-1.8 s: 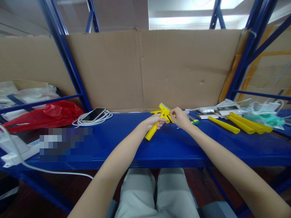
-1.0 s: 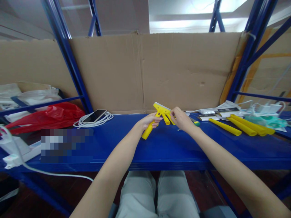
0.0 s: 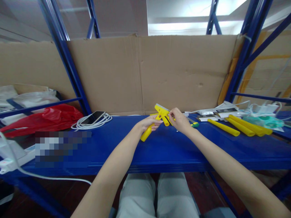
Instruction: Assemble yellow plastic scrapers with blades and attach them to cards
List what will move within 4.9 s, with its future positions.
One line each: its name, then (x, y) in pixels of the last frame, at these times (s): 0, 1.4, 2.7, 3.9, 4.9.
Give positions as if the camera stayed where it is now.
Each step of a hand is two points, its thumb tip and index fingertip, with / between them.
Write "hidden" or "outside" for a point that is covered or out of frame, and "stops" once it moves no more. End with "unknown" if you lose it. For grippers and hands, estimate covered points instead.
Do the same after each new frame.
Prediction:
green and yellow screwdriver: (194, 125) (189, 127) (176, 117) (174, 114) (172, 114)
left hand: (164, 123)/(161, 119) (160, 120)/(158, 117) (160, 122)/(158, 119) (159, 121)/(157, 118) (157, 120)/(156, 117)
right hand: (170, 115)/(169, 117) (194, 129)/(191, 126) (179, 119)/(178, 116) (176, 115)/(180, 111) (173, 114)/(178, 113)

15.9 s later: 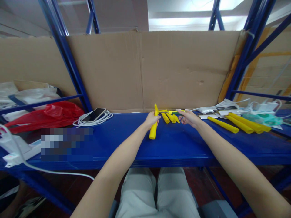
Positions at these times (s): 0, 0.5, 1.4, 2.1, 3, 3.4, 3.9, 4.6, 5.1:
yellow plastic scraper: (155, 123) (155, 122) (153, 124) (160, 121) (163, 120) stops
green and yellow screwdriver: (174, 113) (175, 113) (171, 126) (173, 128) stops
left hand: (160, 117)/(160, 115) (160, 117)/(160, 115) (160, 119)/(159, 114) (160, 123)/(167, 116) (162, 126)/(167, 118) (162, 126)/(167, 117) (163, 126)/(167, 117) (163, 121)/(168, 116) (164, 121)/(169, 116)
right hand: (177, 110)/(177, 113) (179, 111)/(178, 112) (173, 127)/(175, 124) (183, 120)/(179, 117) (188, 119)/(183, 117) (186, 119)/(184, 118) (185, 119)/(183, 120) (174, 116)/(174, 117) (170, 119)/(171, 120)

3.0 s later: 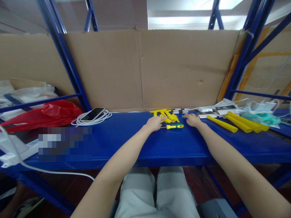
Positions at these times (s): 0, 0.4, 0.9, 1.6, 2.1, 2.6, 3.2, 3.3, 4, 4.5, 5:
left hand: (161, 125)/(166, 117) (161, 125)/(167, 117) (162, 125)/(167, 117) (163, 120)/(167, 115) (163, 121)/(168, 115) (164, 121)/(168, 115) (163, 120)/(166, 112) (163, 120)/(167, 110) (166, 118)/(164, 107) (167, 119)/(164, 108) (168, 119)/(165, 109)
right hand: (187, 119)/(183, 116) (186, 119)/(183, 118) (184, 118)/(183, 120) (173, 115)/(174, 116) (169, 118)/(170, 119) (170, 119)/(170, 119) (171, 115)/(170, 113) (172, 114)/(172, 111) (191, 118)/(188, 115) (190, 118)/(186, 117) (187, 118)/(186, 118)

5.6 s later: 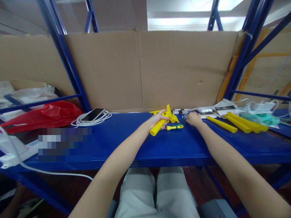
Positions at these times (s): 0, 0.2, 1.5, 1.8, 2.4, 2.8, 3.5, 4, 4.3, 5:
yellow plastic scraper: (161, 122) (160, 122) (162, 123) (162, 124) (162, 124) (162, 124) (162, 124) (162, 124) (161, 121) (153, 120)
left hand: (167, 120)/(168, 110) (167, 120)/(168, 110) (170, 120)/(170, 110) (169, 121)/(170, 111) (170, 121)/(171, 111) (171, 121)/(172, 111) (171, 121)/(172, 110) (171, 121)/(172, 110) (168, 117)/(168, 107) (159, 116)/(157, 109)
right hand: (188, 118)/(187, 119) (186, 116)/(185, 118) (172, 111)/(174, 111) (172, 111)/(174, 112) (172, 113)/(176, 110) (172, 112)/(177, 110) (173, 112)/(176, 110) (172, 111)/(174, 110) (172, 110)/(174, 110) (173, 127)/(170, 125)

